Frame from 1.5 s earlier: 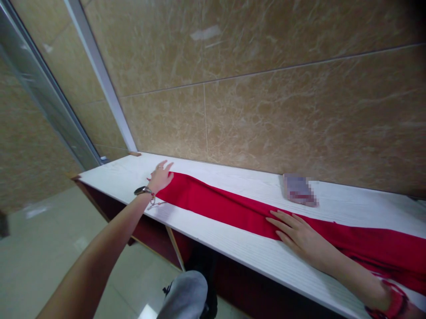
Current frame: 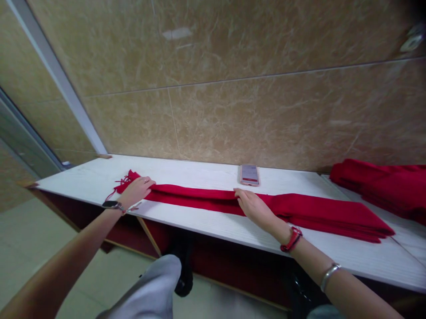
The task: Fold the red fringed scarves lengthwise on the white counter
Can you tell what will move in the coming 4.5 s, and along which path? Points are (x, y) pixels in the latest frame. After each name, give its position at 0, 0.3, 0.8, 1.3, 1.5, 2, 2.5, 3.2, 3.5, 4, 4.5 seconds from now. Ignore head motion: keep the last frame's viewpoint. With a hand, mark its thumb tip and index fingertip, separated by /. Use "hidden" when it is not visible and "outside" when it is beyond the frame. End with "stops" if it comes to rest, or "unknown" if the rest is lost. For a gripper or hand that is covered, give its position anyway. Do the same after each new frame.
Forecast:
left hand: (151, 187)/(156, 185) (147, 192)/(155, 188) (171, 192)/(179, 186) (216, 204)/(216, 195) (226, 203)/(227, 193) (228, 204)/(228, 193) (258, 203)/(252, 189) (273, 207)/(265, 193) (286, 212)/(281, 197) unknown
right hand: (240, 199)/(234, 195) (241, 207)/(229, 202) (240, 212)/(228, 206) (240, 212)/(235, 199) (238, 203)/(236, 191) (276, 205)/(273, 194) (289, 202)/(287, 188) (283, 208)/(277, 194) (307, 206)/(300, 197) (351, 214)/(339, 207) (277, 196)/(273, 186)

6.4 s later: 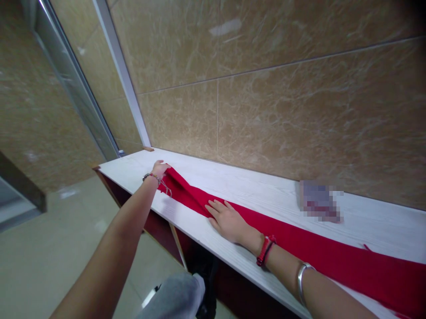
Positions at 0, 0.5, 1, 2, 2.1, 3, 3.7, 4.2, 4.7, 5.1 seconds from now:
red fringed scarf: (266, 227) (261, 225) (263, 227) (264, 226) (265, 226) (262, 224) (263, 225) (263, 225) (262, 223) (277, 230)
right hand: (209, 219)/(205, 207) (211, 215)/(206, 208) (211, 218)/(205, 215) (209, 220)/(199, 216) (209, 220)/(199, 216) (210, 219)/(199, 215) (209, 218)/(199, 214) (209, 218)/(200, 214) (209, 220)/(200, 213) (231, 229)/(230, 209)

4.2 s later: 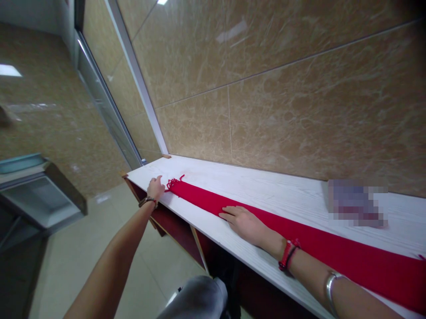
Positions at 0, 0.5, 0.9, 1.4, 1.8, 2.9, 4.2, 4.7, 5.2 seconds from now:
red fringed scarf: (286, 229) (286, 226) (303, 234) (307, 235) (323, 240) (321, 240) outside outside outside
left hand: (163, 185)/(163, 176) (180, 190)/(182, 185) (222, 209)/(227, 201) (251, 209)/(247, 197) (314, 245)/(315, 228) (340, 234)/(330, 230) unknown
right hand: (229, 220)/(219, 216) (229, 222)/(219, 215) (252, 232)/(250, 211) (388, 287)/(368, 251) outside (357, 263)/(344, 258) unknown

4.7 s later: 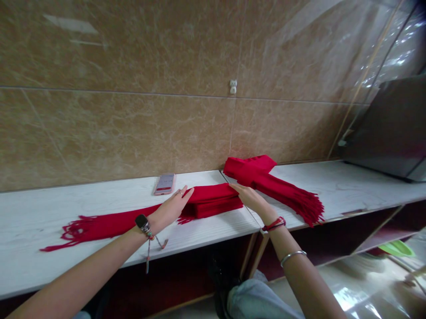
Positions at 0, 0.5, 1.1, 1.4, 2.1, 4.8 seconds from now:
red fringed scarf: (180, 207) (185, 205) (174, 210) (173, 209) (176, 208) (166, 215)
left hand: (174, 202)/(193, 188) (181, 197)/(196, 184) (194, 205)/(202, 194) (203, 206)/(204, 193) (174, 197)/(192, 192) (184, 214)/(183, 198)
right hand: (241, 194)/(226, 185) (238, 194)/(225, 184) (234, 192)/(221, 184) (230, 193)/(219, 186) (225, 192)/(218, 189) (204, 201)/(201, 194)

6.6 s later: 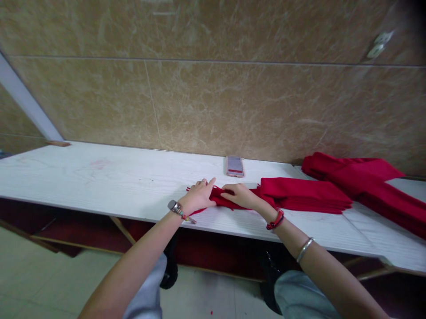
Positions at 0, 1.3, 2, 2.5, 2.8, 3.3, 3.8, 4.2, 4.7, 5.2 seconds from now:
red fringed scarf: (265, 194) (267, 192) (259, 196) (253, 191) (252, 191) (249, 190) (252, 191) (253, 190) (257, 190) (258, 190)
left hand: (214, 204)/(215, 180) (182, 176)/(187, 168) (199, 193)/(201, 194) (213, 200)/(217, 191) (219, 192)/(219, 185) (218, 195)/(220, 186) (247, 200)/(253, 196) (239, 194)/(250, 192) (268, 198)/(262, 187) (258, 188)/(260, 189)
right hand: (221, 195)/(220, 198) (222, 194)/(221, 198) (246, 195)/(240, 186) (276, 200)/(268, 190) (279, 195)/(271, 185) (291, 196)/(281, 191) (277, 201)/(263, 195) (280, 196)/(269, 194) (277, 195)/(272, 194) (285, 192)/(275, 190)

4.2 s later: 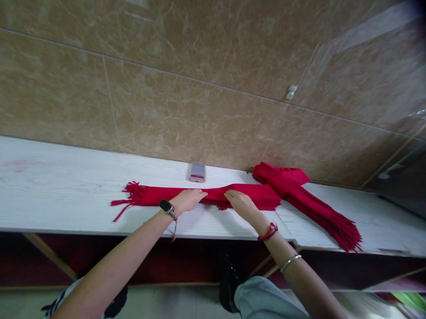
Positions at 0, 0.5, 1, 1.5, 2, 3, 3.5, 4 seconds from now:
left hand: (196, 199)/(207, 197) (221, 202)/(217, 193) (213, 192)/(216, 194) (211, 195)/(214, 195) (214, 186)/(217, 185) (212, 202)/(213, 195) (195, 207)/(195, 190) (198, 206)/(198, 191)
right hand: (231, 200)/(224, 198) (229, 198)/(226, 198) (235, 196)/(228, 194) (233, 196)/(228, 187) (246, 196)/(240, 191) (228, 196)/(224, 197) (228, 199)/(224, 200) (228, 200)/(223, 200)

